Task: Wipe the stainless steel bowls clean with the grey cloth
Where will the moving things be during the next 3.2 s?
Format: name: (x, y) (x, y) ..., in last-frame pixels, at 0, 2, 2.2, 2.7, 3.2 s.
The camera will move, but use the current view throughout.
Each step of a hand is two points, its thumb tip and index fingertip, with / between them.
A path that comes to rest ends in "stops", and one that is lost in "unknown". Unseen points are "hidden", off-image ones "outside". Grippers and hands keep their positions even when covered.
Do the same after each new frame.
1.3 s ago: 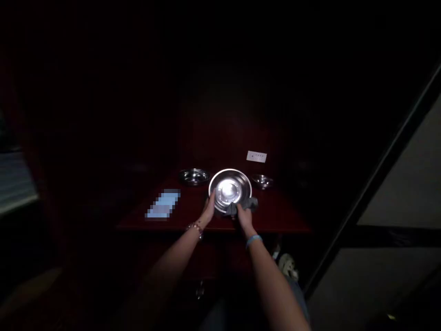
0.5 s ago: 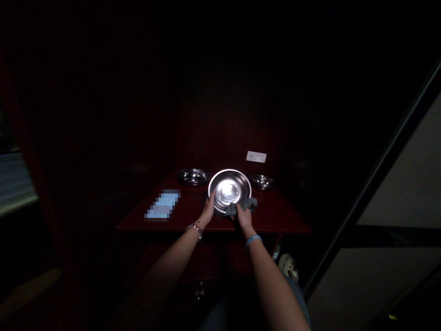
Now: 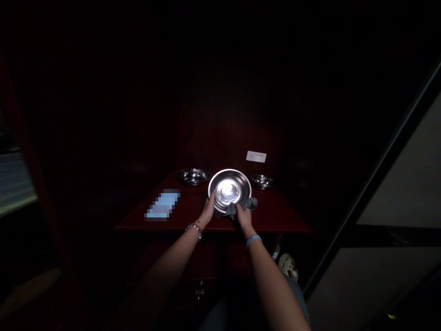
left hand: (215, 190)/(220, 190) (230, 202)/(224, 189) (224, 198)/(222, 189) (231, 202)/(224, 189) (223, 196)/(220, 188)

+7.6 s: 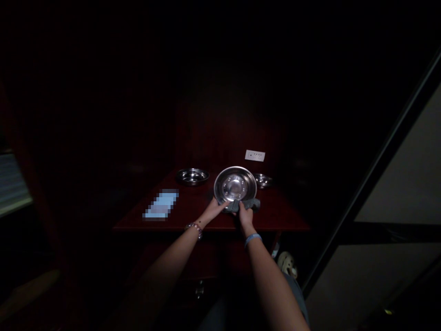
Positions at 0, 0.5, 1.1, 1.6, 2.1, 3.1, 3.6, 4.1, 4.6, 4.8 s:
large stainless steel bowl: (236, 188) (233, 187) (232, 188) (238, 187) (233, 187) (228, 192) (231, 195) stops
grey cloth: (243, 205) (241, 205) (242, 205) (244, 205) (243, 204) (248, 191) (239, 198) stops
left hand: (230, 201)/(226, 190) (221, 199)/(222, 194) (220, 192)/(219, 186) (228, 199)/(226, 191) (219, 191)/(218, 184) (211, 189)/(211, 185) (214, 190)/(216, 187) stops
right hand: (240, 203)/(237, 205) (239, 201)/(236, 203) (239, 202)/(236, 204) (242, 201)/(238, 203) (239, 201)/(237, 202) (234, 196)/(251, 188) (226, 209)/(230, 197) stops

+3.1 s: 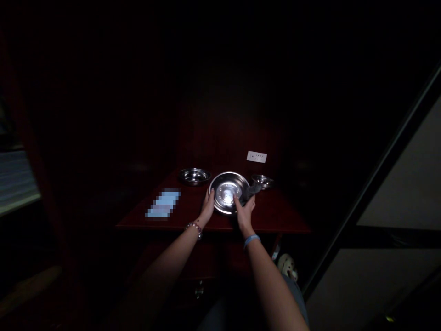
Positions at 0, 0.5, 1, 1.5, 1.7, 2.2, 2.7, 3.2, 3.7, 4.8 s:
grey cloth: (249, 192) (240, 198) (240, 200) (241, 201) (241, 200) (238, 202) (238, 203) stops
right hand: (236, 197)/(252, 189) (227, 209)/(231, 198) (228, 209)/(233, 198) (228, 209)/(233, 199) (229, 207)/(233, 199) (253, 198)/(255, 199) (251, 201)/(253, 199) (252, 201)/(253, 201) (244, 201)/(248, 203) (250, 205)/(247, 192)

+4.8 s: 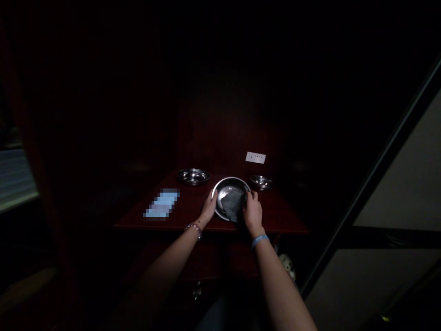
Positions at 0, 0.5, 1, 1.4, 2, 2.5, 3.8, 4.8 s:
grey cloth: (234, 206) (233, 204) (236, 203) (236, 204) (232, 208) (231, 206) (231, 211) (254, 171)
right hand: (249, 205)/(246, 193) (241, 208)/(248, 198) (228, 205)/(234, 192) (230, 205)/(237, 196) (239, 201)/(246, 202) (244, 202)/(242, 197) (237, 199)/(239, 199) (263, 151)/(262, 150)

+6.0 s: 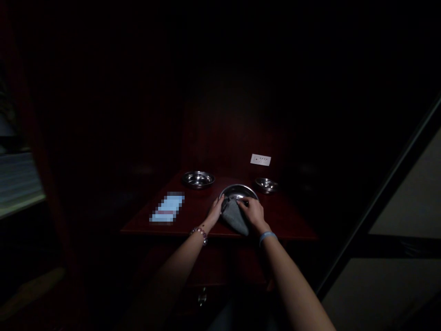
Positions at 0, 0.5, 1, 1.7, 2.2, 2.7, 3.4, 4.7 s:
grey cloth: (235, 215) (234, 213) (233, 211) (232, 211) (242, 213) (238, 208) (235, 208) (244, 208)
right hand: (238, 201)/(239, 201) (237, 203)/(239, 203) (236, 208)/(234, 202) (218, 231)/(225, 211) (229, 231)/(236, 215) (228, 217)/(232, 210) (226, 221)/(226, 213) (249, 203)/(252, 206)

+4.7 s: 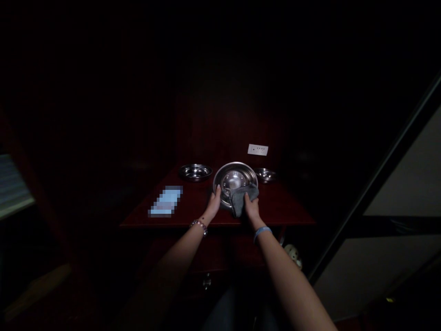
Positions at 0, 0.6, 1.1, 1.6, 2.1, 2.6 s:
right hand: (247, 193)/(250, 196) (247, 191)/(269, 189) (246, 194)/(253, 196) (242, 197)/(242, 201) (242, 201)/(242, 201) (247, 199)/(245, 200)

